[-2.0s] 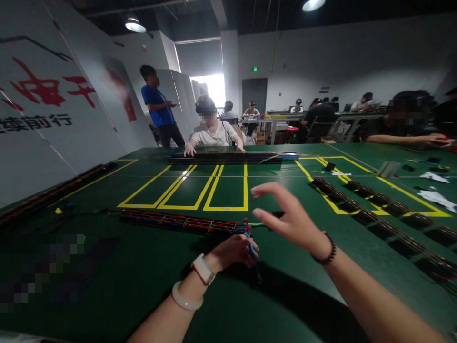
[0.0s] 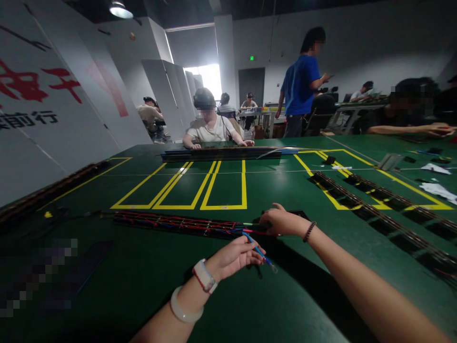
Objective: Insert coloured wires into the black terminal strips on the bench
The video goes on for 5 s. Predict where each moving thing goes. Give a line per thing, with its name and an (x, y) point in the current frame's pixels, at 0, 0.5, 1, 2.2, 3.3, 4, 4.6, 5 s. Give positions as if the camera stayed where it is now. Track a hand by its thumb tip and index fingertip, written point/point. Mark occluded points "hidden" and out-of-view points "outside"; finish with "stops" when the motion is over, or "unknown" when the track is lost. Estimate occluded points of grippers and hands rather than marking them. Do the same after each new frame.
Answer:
left hand: (258, 244)/(257, 246) (258, 243)/(257, 246) (264, 244)/(265, 240) (262, 246)/(262, 249) (262, 246)/(263, 246) (260, 245)/(264, 250) stops
right hand: (268, 233)/(263, 231) (265, 233)/(262, 234) (263, 239)/(262, 240) (266, 233)/(268, 236) (269, 250)/(257, 241) (227, 222)/(236, 225) (267, 230)/(262, 223) (268, 225)/(263, 219)

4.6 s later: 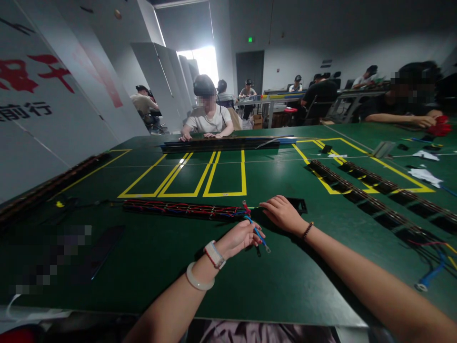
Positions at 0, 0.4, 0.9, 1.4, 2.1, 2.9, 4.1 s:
right hand: (264, 212)/(259, 206) (265, 208)/(261, 203) (264, 209)/(260, 205) (264, 209)/(260, 206) (262, 207)/(256, 201) (247, 215)/(239, 210) (265, 214)/(259, 206)

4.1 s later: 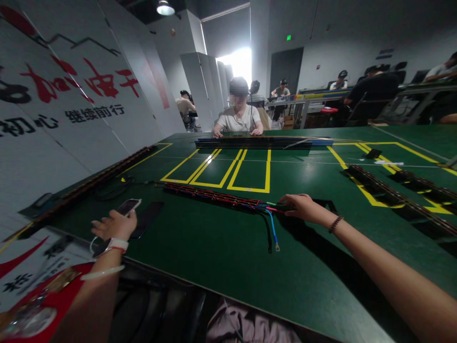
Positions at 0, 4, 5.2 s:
black terminal strip with red and blue wires: (213, 197) (238, 164) (240, 165)
black terminal strip with yellow and blue wires: (403, 203) (403, 203) (419, 192)
right hand: (287, 213)/(281, 204) (441, 147)/(454, 128) (427, 202)/(437, 206)

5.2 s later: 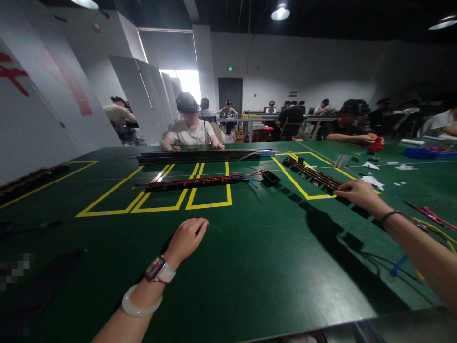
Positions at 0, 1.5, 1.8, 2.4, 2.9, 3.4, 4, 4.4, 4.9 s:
black terminal strip with yellow and blue wires: (328, 186) (181, 230) (183, 229) (183, 229) (182, 230) (179, 230) (174, 232) stops
left hand: (206, 226)/(209, 226) (202, 222)/(206, 217) (202, 222)/(205, 217) (205, 221)/(209, 218) (209, 221)/(212, 218) (227, 234)/(227, 238) (245, 224)/(253, 232) (246, 229)/(251, 240) (246, 231)/(250, 241)
right hand: (333, 192)/(338, 194) (257, 222)/(253, 221) (254, 237)/(255, 232) (252, 238)/(254, 232) (254, 234)/(255, 232) (251, 233)/(253, 237) (246, 237)/(244, 234) (253, 231)/(259, 237) (246, 215)/(250, 216)

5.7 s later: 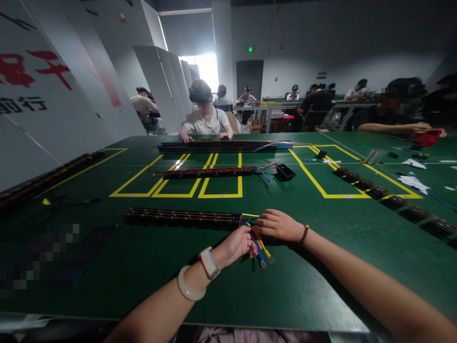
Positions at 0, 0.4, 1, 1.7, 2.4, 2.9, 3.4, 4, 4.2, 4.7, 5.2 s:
black terminal strip with yellow and blue wires: (184, 218) (184, 219) (183, 218) (183, 218) (183, 218) (183, 217) (184, 218) (183, 217) (184, 218) (186, 218) (190, 208)
left hand: (250, 227)/(258, 240) (250, 229)/(258, 239) (255, 235)/(259, 238) (253, 228)/(251, 239) (242, 227)/(239, 235) (239, 222)/(233, 219) (250, 226)/(255, 223) (238, 217)/(237, 209) (236, 214)/(234, 214) (233, 213)/(229, 217) (229, 204)/(229, 206)
right hand: (263, 231)/(254, 230) (263, 235)/(253, 235) (227, 217)/(230, 217) (259, 216)/(259, 214) (260, 217)/(259, 217) (260, 216)/(258, 216) (260, 216)/(258, 216) (260, 217)/(258, 219) (252, 225)/(252, 219) (247, 233)/(252, 231) (244, 219)/(249, 219)

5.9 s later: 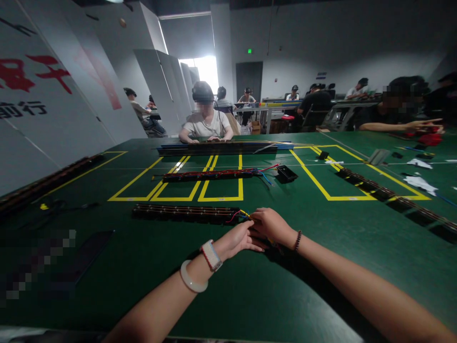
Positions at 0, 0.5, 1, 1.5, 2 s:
left hand: (256, 222)/(264, 234) (248, 222)/(252, 228) (251, 219)/(255, 229) stops
right hand: (254, 223)/(254, 226) (252, 229)/(250, 226) (251, 231)/(259, 230) (255, 235)/(268, 247) (263, 212)/(271, 215)

